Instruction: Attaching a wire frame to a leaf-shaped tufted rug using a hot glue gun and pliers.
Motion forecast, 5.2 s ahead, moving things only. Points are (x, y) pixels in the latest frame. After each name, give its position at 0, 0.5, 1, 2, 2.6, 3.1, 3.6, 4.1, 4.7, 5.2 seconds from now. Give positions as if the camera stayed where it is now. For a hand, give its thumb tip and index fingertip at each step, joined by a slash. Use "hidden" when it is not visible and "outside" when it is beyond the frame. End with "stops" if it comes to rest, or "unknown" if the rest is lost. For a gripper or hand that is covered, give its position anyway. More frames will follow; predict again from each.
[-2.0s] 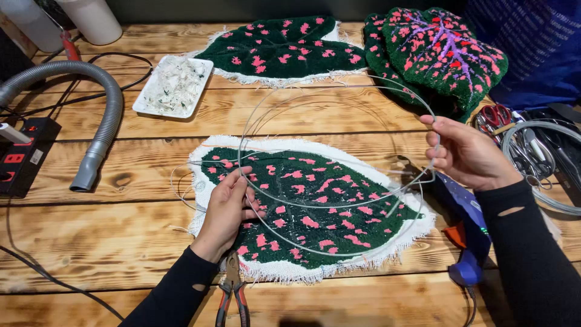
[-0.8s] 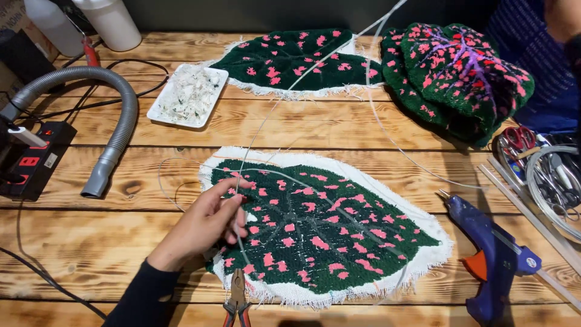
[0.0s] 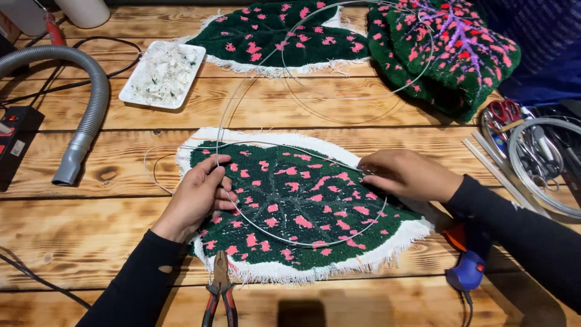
long looped silver wire: (290, 147) (296, 146) (301, 154) (306, 159) (311, 154) (308, 143) (308, 138) (312, 132) (319, 123) (326, 121)
left hand: (221, 169)/(230, 159) (233, 178)/(239, 167) (261, 215)/(258, 187) (331, 281)/(308, 278) (333, 272)/(312, 274) (335, 272)/(319, 271) (338, 269)/(319, 272) (332, 255)/(304, 263) (405, 236)/(394, 231) (400, 231)/(391, 226)
right hand: (368, 182)/(363, 166) (403, 216)/(388, 202) (415, 230)/(404, 209) (418, 236)/(406, 216) (419, 236)/(416, 223) (419, 233)/(414, 223) (421, 242)/(421, 231) (423, 238)/(423, 231) (417, 229)/(418, 221) (420, 229)/(416, 222)

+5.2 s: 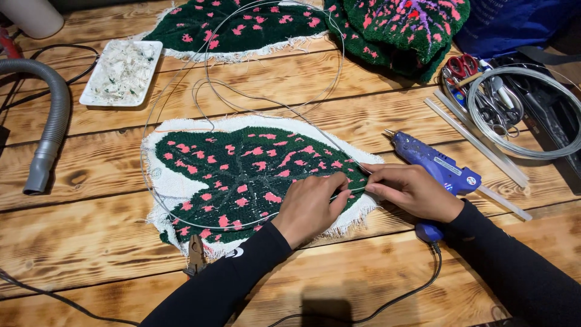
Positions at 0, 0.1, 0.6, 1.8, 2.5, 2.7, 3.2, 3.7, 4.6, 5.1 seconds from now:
long looped silver wire: (268, 101) (268, 98) (269, 97) (258, 132) (243, 135) (243, 136) (247, 134) (255, 128) (247, 128) (241, 130)
left hand: (349, 194)/(341, 191) (351, 195)/(344, 187) (370, 195)/(360, 190) (377, 200)/(359, 177) (375, 196)/(357, 172) (375, 196)/(355, 175) (371, 195)/(352, 171) (373, 193)/(354, 175) (166, 148)/(184, 119) (169, 156)/(170, 137)
right hand: (371, 191)/(368, 185) (371, 192)/(369, 187) (377, 190)/(376, 185) (386, 196)/(387, 192) (387, 192)/(385, 189) (391, 193)/(388, 191) (384, 189)/(377, 175) (383, 193)/(380, 181) (375, 207)/(381, 197) (382, 202)/(390, 199)

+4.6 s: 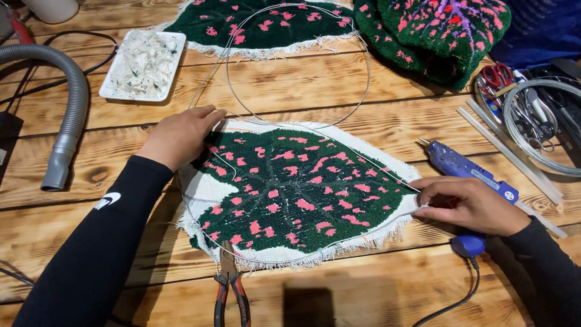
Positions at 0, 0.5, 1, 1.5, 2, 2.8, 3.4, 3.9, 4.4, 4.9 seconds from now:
long looped silver wire: (290, 126) (285, 129) (280, 127) (277, 127) (276, 130) (276, 128) (280, 128) (286, 126) (292, 124) (288, 127)
left hand: (202, 143)/(222, 113) (209, 153)/(210, 132) (204, 163)/(205, 129) (203, 165)/(205, 133) (200, 173)/(203, 137) (203, 167)/(203, 130) (203, 173)/(199, 147) (204, 176)/(195, 150) stops
right hand: (421, 216)/(428, 207) (426, 211)/(434, 208) (422, 214)/(432, 209) (408, 183)/(396, 174) (407, 193)/(393, 176) (402, 188)/(386, 170) (401, 185)/(387, 169) (403, 212)/(391, 171) (401, 210)/(386, 170) (402, 210)/(385, 172)

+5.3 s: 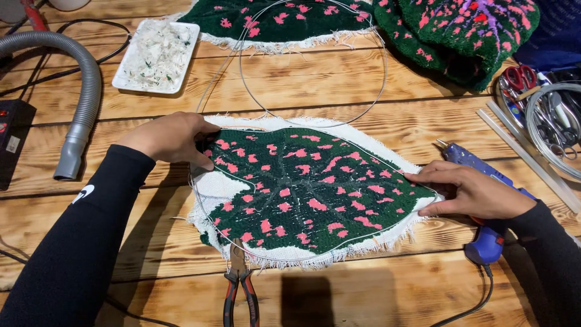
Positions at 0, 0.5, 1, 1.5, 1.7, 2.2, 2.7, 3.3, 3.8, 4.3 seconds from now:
pliers with red and black handles: (239, 279) (239, 279) (239, 279) (239, 279) (239, 279) (239, 279) (239, 279) (239, 279) (242, 280) (305, 292)
left hand: (209, 170)/(215, 130) (268, 176)/(244, 127) (275, 172)/(262, 128) (279, 170)/(264, 125) (278, 168)/(264, 126) (281, 166)/(262, 127) (300, 149)/(258, 124) (367, 185)/(382, 144) stops
right hand: (419, 217)/(401, 176) (419, 217)/(400, 176) (416, 220)/(402, 178) (426, 211)/(409, 174) (421, 212)/(406, 172) (425, 193)/(413, 164) (426, 190)/(406, 165) (424, 189)/(409, 158) outside/(244, 302) (324, 303)/(311, 283)

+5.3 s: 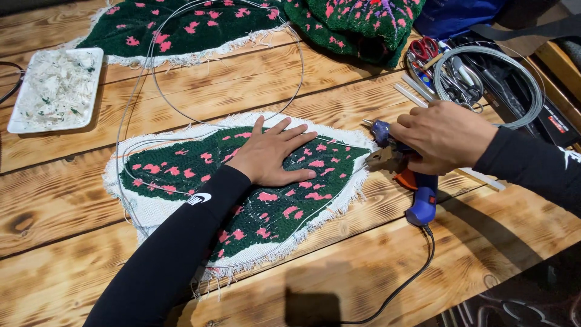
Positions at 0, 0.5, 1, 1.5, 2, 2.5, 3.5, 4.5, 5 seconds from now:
pliers with red and black handles: (399, 160) (385, 147) (383, 141) (382, 141) (380, 143) (392, 136) (387, 138) (394, 141) (395, 158)
left hand: (312, 178)/(313, 134) (312, 177)/(314, 132) (312, 177)/(313, 131) (313, 178)/(313, 132) (312, 174)/(315, 132) (314, 183)/(314, 133) (314, 186)/(314, 132) (335, 177)/(322, 135) (329, 164)/(329, 136)
right hand: (407, 164)/(412, 132) (400, 139)/(386, 122) (396, 118)/(389, 112) (405, 135)/(396, 122) (402, 146)/(401, 133) (411, 131)/(398, 113) (373, 163)/(377, 142) (406, 133)/(401, 123) (391, 171)/(410, 152)

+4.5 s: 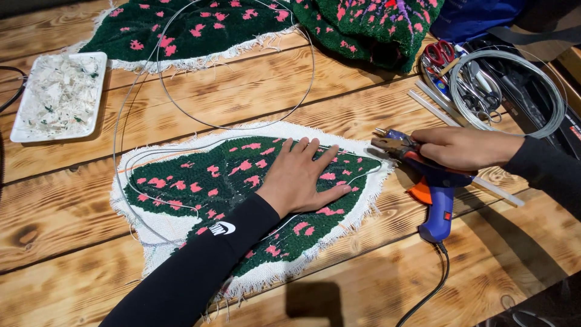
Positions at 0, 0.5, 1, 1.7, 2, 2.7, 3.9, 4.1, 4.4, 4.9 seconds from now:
pliers with red and black handles: (407, 151) (407, 168) (401, 160) (398, 158) (397, 157) (406, 161) (398, 154) (396, 156) (393, 157) (387, 157)
left hand: (346, 191)/(333, 146) (340, 177)/(339, 147) (338, 177)/(341, 146) (338, 176)/(338, 147) (338, 176)/(340, 147) (338, 179)/(358, 156) (337, 177)/(358, 155) (341, 178)/(358, 158) (343, 175)/(357, 158) (330, 165)/(358, 157)
right hand: (421, 144)/(414, 133) (405, 185)/(424, 164) (411, 180)/(418, 159) (416, 164)/(411, 151) (415, 163)/(405, 148) (423, 165)/(408, 139) (407, 158)/(399, 138) (412, 157)/(397, 139) (411, 155)/(402, 143) (412, 165)/(411, 153)

